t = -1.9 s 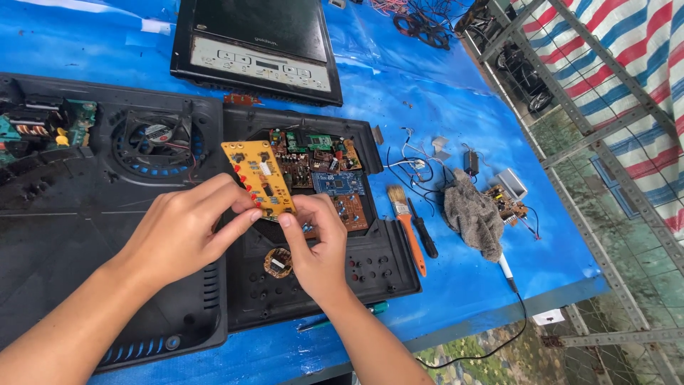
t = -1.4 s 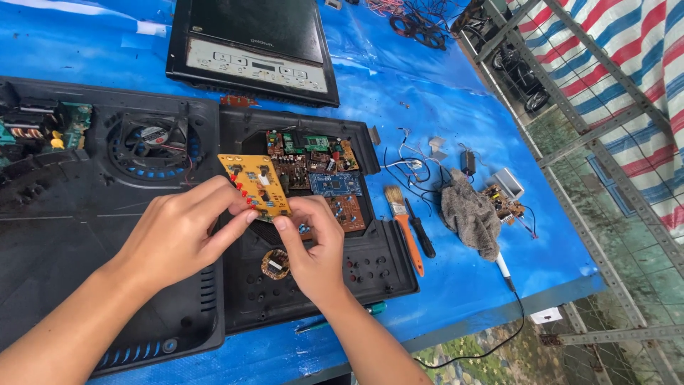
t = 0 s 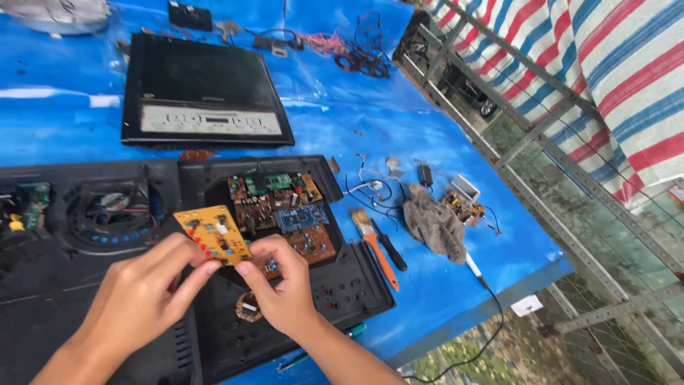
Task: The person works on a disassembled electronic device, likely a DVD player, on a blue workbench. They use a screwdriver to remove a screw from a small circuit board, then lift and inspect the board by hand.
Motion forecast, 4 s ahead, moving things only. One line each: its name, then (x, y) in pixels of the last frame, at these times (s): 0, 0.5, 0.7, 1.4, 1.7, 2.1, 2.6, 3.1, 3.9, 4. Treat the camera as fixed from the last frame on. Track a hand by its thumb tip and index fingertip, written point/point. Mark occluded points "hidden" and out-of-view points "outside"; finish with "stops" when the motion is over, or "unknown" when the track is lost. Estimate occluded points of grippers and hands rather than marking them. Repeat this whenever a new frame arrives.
yellow circuit board with red LEDs: (215, 234) (224, 227) (229, 228) (229, 229) (226, 231) (220, 231) (221, 234) (222, 235) (227, 224) (227, 223)

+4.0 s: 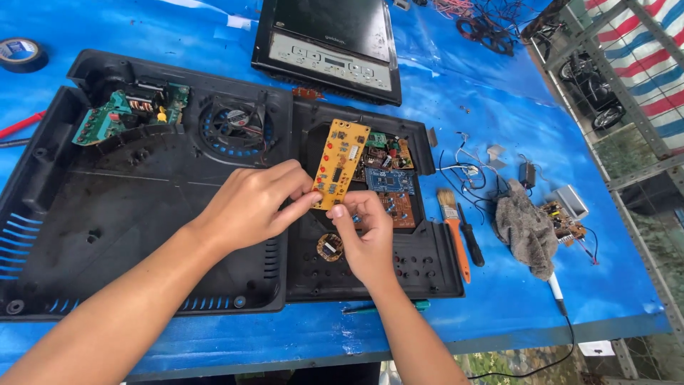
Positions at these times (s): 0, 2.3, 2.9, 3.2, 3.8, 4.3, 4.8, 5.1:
yellow circuit board with red LEDs: (340, 164) (306, 219) (312, 210) (303, 190) (302, 179) (299, 179) (299, 183) (298, 184)
left hand: (312, 192)/(308, 195) (285, 208)/(283, 208) (312, 194)/(317, 186) (298, 180)/(299, 169) (280, 159)/(274, 154) (278, 157)/(273, 154) (284, 162)/(277, 159) (281, 162)/(271, 162)
right hand: (339, 204)/(337, 200) (343, 218)/(335, 217) (327, 209)/(321, 182) (299, 219)/(296, 197) (332, 205)/(326, 188) (311, 217)/(314, 184) (305, 221)/(309, 192) (315, 215)/(311, 194)

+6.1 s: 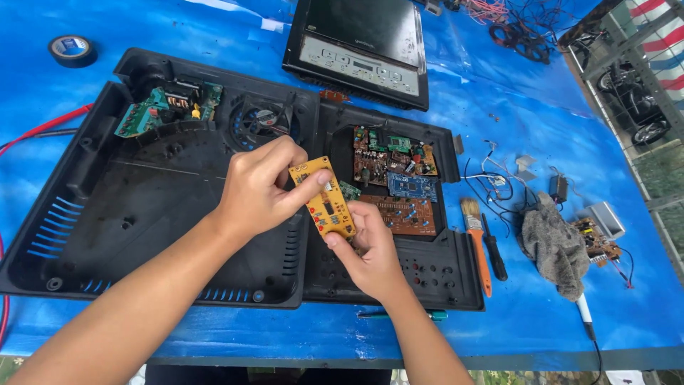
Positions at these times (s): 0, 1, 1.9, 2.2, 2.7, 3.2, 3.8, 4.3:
yellow circuit board with red LEDs: (325, 199) (355, 197) (361, 207) (363, 206) (359, 187) (378, 197) (327, 204) (309, 247)
left hand: (324, 170)/(301, 173) (328, 182)/(306, 201) (337, 186)/(315, 208) (339, 188)/(314, 210) (323, 166)/(305, 193) (348, 221)/(328, 191) (336, 235)/(347, 210) (298, 287)/(300, 221)
right hand: (331, 236)/(338, 208) (403, 208)/(386, 195) (410, 211)/(388, 207) (412, 211)/(390, 205) (377, 213)/(385, 192) (398, 203)/(411, 188) (343, 236)/(337, 214) (340, 227)/(333, 224)

